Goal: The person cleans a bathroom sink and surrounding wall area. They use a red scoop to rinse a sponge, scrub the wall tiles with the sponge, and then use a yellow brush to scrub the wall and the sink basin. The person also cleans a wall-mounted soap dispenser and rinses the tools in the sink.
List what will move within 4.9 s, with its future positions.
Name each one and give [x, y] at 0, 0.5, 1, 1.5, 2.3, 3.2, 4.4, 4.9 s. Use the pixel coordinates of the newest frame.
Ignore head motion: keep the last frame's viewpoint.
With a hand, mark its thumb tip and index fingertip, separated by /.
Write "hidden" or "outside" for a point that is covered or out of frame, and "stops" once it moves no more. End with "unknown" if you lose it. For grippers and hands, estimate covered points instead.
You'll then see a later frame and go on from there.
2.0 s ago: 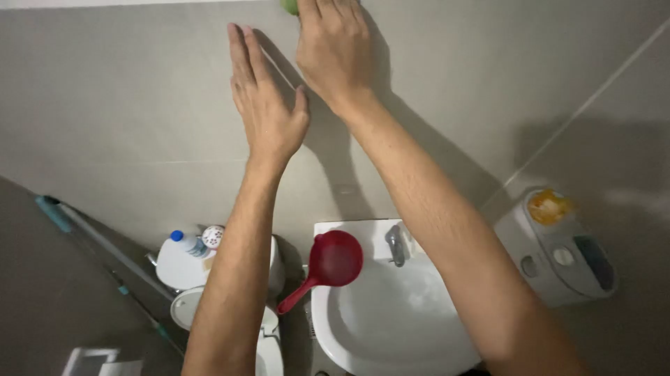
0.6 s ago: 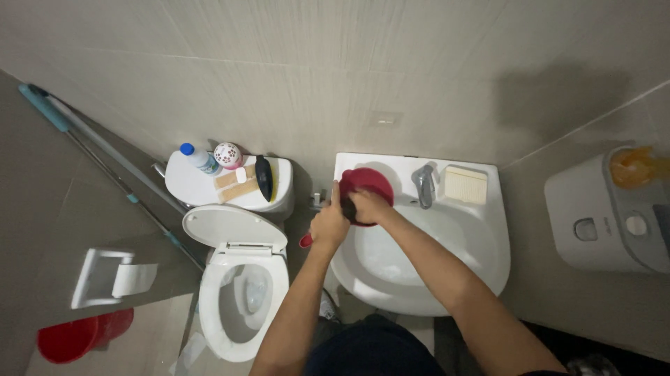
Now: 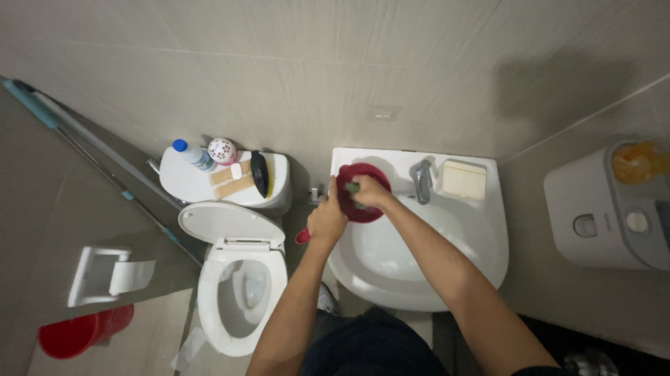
green round sponge: [353, 189] [356, 191] [370, 192] stops
red plastic scoop: [360, 192] [361, 186] [379, 185] stops
cream ribbed soap box: [463, 180] [463, 180] [463, 180] [463, 180] [463, 180] [475, 198] [426, 229] [415, 224]
chrome faucet lever: [428, 176] [428, 176] [428, 176] [428, 176] [428, 176] [450, 182] [458, 182] [458, 182]
left hand: [340, 212]/[330, 175] [342, 210]/[332, 172] [386, 216]/[393, 206] [389, 251]/[398, 237] [402, 260]/[405, 242] [445, 212]/[450, 195] [422, 229]/[412, 210] [392, 212]/[390, 212]
right hand: [354, 195]/[353, 194] [368, 192]/[370, 181] [400, 253]/[402, 241] [406, 260]/[407, 262] [416, 253]/[412, 244] [463, 217]/[468, 201] [424, 218]/[420, 219] [423, 211]/[420, 205]

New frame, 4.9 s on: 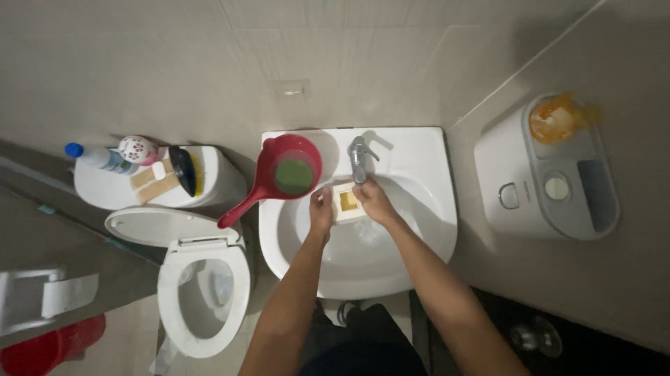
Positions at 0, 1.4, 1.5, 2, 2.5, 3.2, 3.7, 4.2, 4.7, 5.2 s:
cream ribbed soap box: [349, 202] [349, 229] [350, 226] [364, 217] [334, 166] [274, 74] [274, 73] [272, 74] [272, 77] [275, 84]
left hand: [327, 191]/[328, 190] [336, 194]/[364, 206] [337, 188]/[361, 198] [327, 205]/[346, 205] [314, 156]/[309, 149] [253, 80]/[237, 59] [253, 79]/[242, 62] [251, 83]/[241, 67] [250, 85]/[241, 69] [253, 92]/[246, 77]
right hand: [353, 187]/[352, 180] [352, 203]/[355, 182] [351, 219]/[345, 190] [363, 200]/[376, 187] [346, 161]/[361, 133] [292, 81]/[309, 51] [292, 81]/[303, 55] [291, 85]/[301, 60] [289, 89]/[298, 66] [292, 93]/[300, 73]

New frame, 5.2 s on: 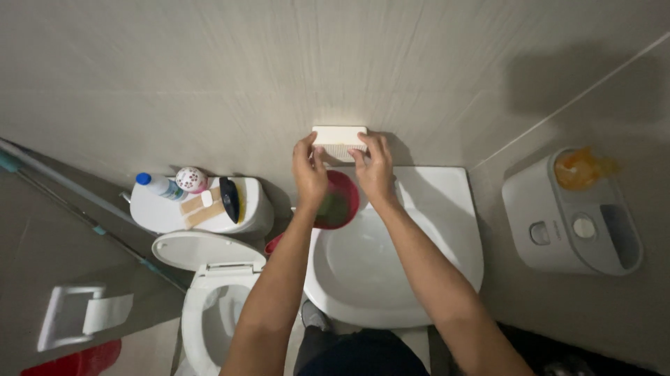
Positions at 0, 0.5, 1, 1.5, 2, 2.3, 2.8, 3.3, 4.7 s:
green round sponge: [333, 207] [333, 207] [313, 214] [309, 213] [368, 244] [357, 262] [356, 255] [355, 249] [418, 199]
red plastic scoop: [335, 201] [335, 201] [316, 201] [318, 209] [327, 222] [339, 227] [356, 238] [320, 221] [380, 249]
chrome faucet lever: [390, 197] [390, 197] [390, 197] [390, 197] [390, 197] [390, 197] [390, 197] [390, 197] [403, 194]
left hand: [317, 147]/[312, 135] [316, 150]/[311, 136] [299, 218]/[284, 199] [310, 239]/[284, 212] [317, 256]/[293, 221] [326, 261]/[307, 226] [326, 270]/[327, 238] [322, 252]/[294, 227] [362, 269]/[360, 240]
right hand: [350, 150]/[359, 135] [353, 160]/[358, 137] [316, 213]/[310, 208] [317, 221]/[309, 201] [361, 229]/[357, 226] [354, 245]/[352, 236] [353, 235]/[352, 239] [350, 247]/[351, 246] [415, 202]/[421, 199]

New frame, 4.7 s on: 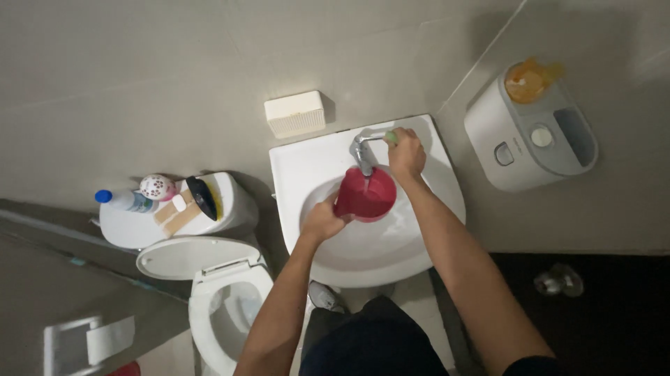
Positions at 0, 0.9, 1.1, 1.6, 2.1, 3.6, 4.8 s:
green round sponge: [390, 138] [382, 157] [384, 155] [376, 151] [388, 164] [378, 194] [352, 201]
red plastic scoop: [366, 194] [375, 195] [374, 196] [372, 194] [374, 196] [367, 198] [353, 207]
left hand: [353, 217]/[344, 191] [364, 221]/[348, 193] [363, 222]/[346, 193] [363, 221]/[344, 193] [364, 223]/[346, 194] [364, 222]/[346, 195] [349, 237]/[328, 208]
right hand: [388, 139]/[392, 135] [383, 161]/[376, 153] [389, 163]/[377, 153] [385, 161]/[375, 146] [381, 171]/[387, 164] [382, 199]/[380, 198] [356, 207]/[342, 201]

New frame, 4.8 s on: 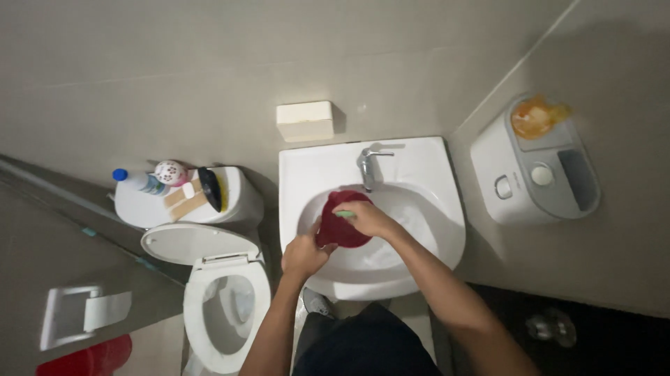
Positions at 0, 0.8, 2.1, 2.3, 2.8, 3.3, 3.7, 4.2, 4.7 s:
green round sponge: [345, 213] [330, 174] [342, 165] [267, 166] [157, 187] [162, 184] [140, 182] [164, 210] [169, 220]
red plastic scoop: [344, 219] [306, 168] [311, 163] stops
chrome faucet lever: [382, 154] [382, 154] [361, 152] [379, 156] stops
left hand: [335, 249]/[319, 217] [299, 198]/[273, 175] [261, 198]/[260, 186] [230, 199]/[231, 189] [170, 186]/[172, 183] [174, 192]/[164, 181] [148, 193]/[162, 179] [160, 210]/[174, 193] [166, 215]/[182, 200]
right hand: [348, 219]/[335, 211] [330, 178]/[332, 165] [344, 168]/[344, 152] [270, 169]/[265, 152] [166, 189]/[153, 179] [168, 184]/[160, 170] [153, 196]/[136, 183] [166, 213]/[153, 206] [174, 224]/[160, 219]

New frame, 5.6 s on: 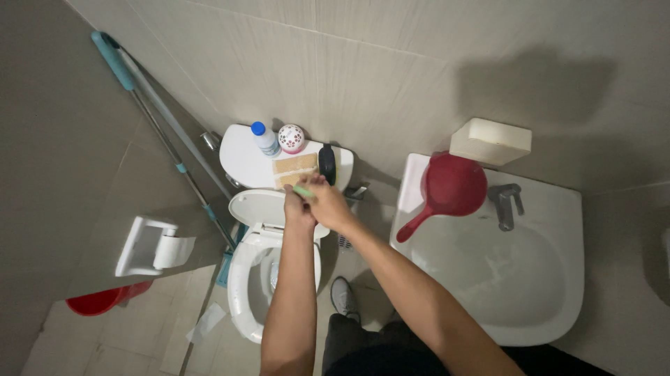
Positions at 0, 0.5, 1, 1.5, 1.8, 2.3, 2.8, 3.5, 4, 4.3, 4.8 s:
green round sponge: [304, 191] [334, 179] [403, 181] [549, 206] [477, 194] [487, 194] outside [652, 330] outside outside outside
white and grey dispenser caddy: outside outside outside outside outside outside outside outside outside outside [547, 210]
left hand: [287, 186]/[306, 177] [298, 164]/[292, 155] [333, 170]/[328, 160] [510, 186]/[510, 179] [467, 210]/[470, 193] [485, 214]/[485, 196] outside outside outside outside [635, 255]/[564, 219]
right hand: [307, 196]/[295, 185] [338, 176]/[338, 171] [411, 174]/[405, 169] [540, 210]/[550, 197] [490, 205]/[477, 182] [492, 201]/[484, 190] outside [647, 338]/[667, 323] outside outside outside

